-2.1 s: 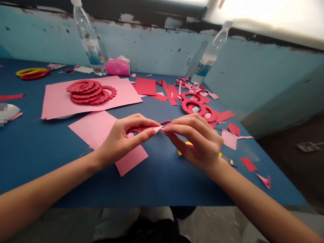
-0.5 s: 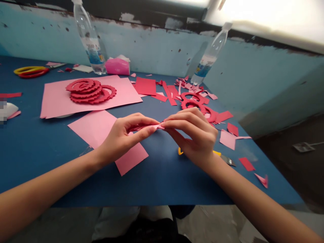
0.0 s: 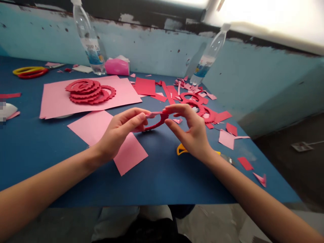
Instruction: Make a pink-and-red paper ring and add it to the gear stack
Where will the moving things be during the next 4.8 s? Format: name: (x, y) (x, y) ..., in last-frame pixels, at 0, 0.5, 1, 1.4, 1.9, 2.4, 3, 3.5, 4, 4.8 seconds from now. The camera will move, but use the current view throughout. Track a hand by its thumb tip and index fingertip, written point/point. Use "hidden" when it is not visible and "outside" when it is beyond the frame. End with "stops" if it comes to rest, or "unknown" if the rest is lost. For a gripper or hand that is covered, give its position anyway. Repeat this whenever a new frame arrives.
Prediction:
pink-and-red paper ring: (151, 121) (148, 121) (149, 121) (149, 122) (150, 124) (150, 124) (150, 124) (149, 126) stops
left hand: (148, 114)/(153, 117) (140, 106)/(151, 101) (146, 105)/(154, 112) (145, 110)/(152, 117) (151, 115)/(156, 116) (148, 112)/(153, 119) (146, 114)/(155, 121) (151, 117)/(154, 126) stops
right hand: (164, 120)/(165, 110) (165, 119)/(163, 116) (166, 120)/(159, 113) (166, 120)/(157, 117) (164, 121)/(157, 120) (164, 121)/(156, 120) (163, 121)/(156, 120) (162, 124)/(155, 124) (162, 124)/(155, 124) (162, 124)/(155, 126)

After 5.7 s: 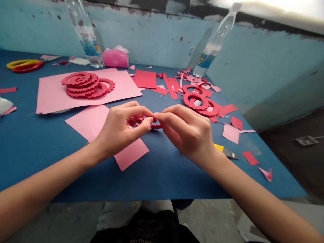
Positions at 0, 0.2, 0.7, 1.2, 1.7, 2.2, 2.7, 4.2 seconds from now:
right hand: (163, 117)/(156, 120) (161, 118)/(156, 121) (160, 119)/(156, 120) (160, 120)/(157, 122) (161, 120)/(157, 121) (162, 119)/(157, 121) (162, 121)/(155, 121) (162, 126)/(154, 121)

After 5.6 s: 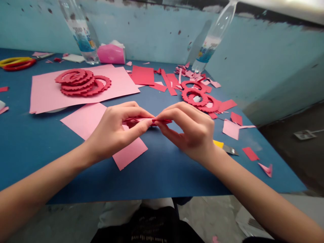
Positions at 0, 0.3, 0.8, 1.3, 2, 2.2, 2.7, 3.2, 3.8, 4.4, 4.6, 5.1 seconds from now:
pink-and-red paper ring: (149, 122) (150, 122) (149, 121) (151, 120) (150, 121) (149, 121) (150, 122) (149, 120) (149, 115) (149, 115) (151, 113) (156, 114)
left hand: (152, 121)/(155, 122) (152, 121)/(156, 123) (152, 118)/(155, 122) (151, 116)/(155, 119) (152, 118)/(156, 120) (152, 118)/(156, 121) (153, 119)/(156, 121) (151, 115)/(154, 119) (146, 107)/(150, 106) (144, 100)/(153, 100) (144, 99)/(153, 100) (145, 100)/(154, 105)
right hand: (159, 119)/(158, 122) (158, 119)/(158, 124) (156, 119)/(156, 120) (163, 118)/(158, 118) (161, 117)/(157, 122) (160, 117)/(156, 123) (159, 119)/(155, 124) (163, 118)/(155, 119) (161, 115)/(156, 109) (164, 109)/(157, 104) (165, 104)/(162, 99) (171, 100)/(167, 96)

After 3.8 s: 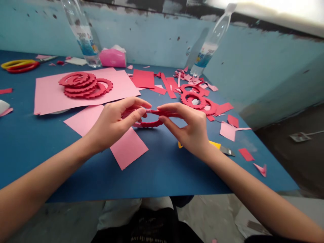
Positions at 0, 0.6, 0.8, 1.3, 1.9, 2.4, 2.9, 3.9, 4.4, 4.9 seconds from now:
pink-and-red paper ring: (150, 117) (150, 117) (152, 116) (156, 116) (151, 113) (151, 114) (154, 123) (154, 121) (155, 117) (156, 94)
left hand: (147, 110)/(151, 109) (146, 103)/(153, 103) (146, 102)/(153, 103) (146, 103)/(155, 108) (135, 100)/(145, 111) (136, 101)/(148, 112) (152, 149)/(160, 93) (154, 146)/(159, 94) (154, 146)/(155, 89) (143, 103)/(143, 106)
right hand: (161, 117)/(157, 111) (164, 111)/(158, 106) (165, 107)/(162, 102) (170, 103)/(167, 99) (175, 90)/(160, 112) (182, 88)/(165, 116) (165, 93)/(158, 116) (168, 88)/(160, 114) (173, 84)/(162, 110) (167, 93)/(160, 99)

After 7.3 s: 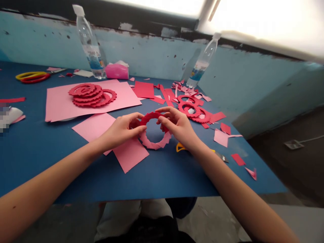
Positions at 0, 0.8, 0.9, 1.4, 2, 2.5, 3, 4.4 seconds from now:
pink-and-red paper ring: (154, 130) (153, 121) (153, 122) (155, 121) (154, 122) (156, 121) (150, 101) (150, 102)
left hand: (149, 127)/(148, 123) (145, 123)/(148, 117) (145, 123)/(148, 118) (149, 117)/(153, 119) (148, 117)/(151, 124) (151, 124)/(152, 120) (148, 115)/(146, 116) (150, 117)/(146, 114)
right hand: (159, 116)/(157, 112) (163, 116)/(158, 111) (163, 116)/(158, 111) (165, 110)/(157, 110) (164, 110)/(156, 110) (163, 110)/(157, 105) (158, 114)/(157, 115) (152, 119)/(152, 122)

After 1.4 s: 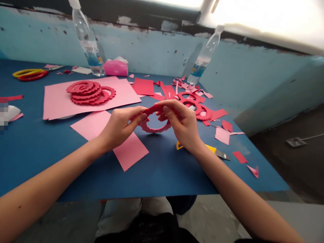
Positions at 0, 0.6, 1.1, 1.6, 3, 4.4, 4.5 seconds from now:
pink-and-red paper ring: (154, 119) (154, 119) (156, 118) (150, 98) (150, 98) (157, 118) (157, 118)
left hand: (148, 115)/(153, 116) (148, 114)/(151, 122) (151, 122)/(152, 118) (148, 112)/(146, 114) (150, 115)/(146, 111) (148, 126)/(147, 123) (148, 125)/(147, 122)
right hand: (165, 106)/(157, 107) (164, 107)/(156, 107) (163, 107)/(157, 102) (158, 111)/(157, 112) (152, 117)/(152, 119) (162, 109)/(156, 102) (164, 107)/(159, 99)

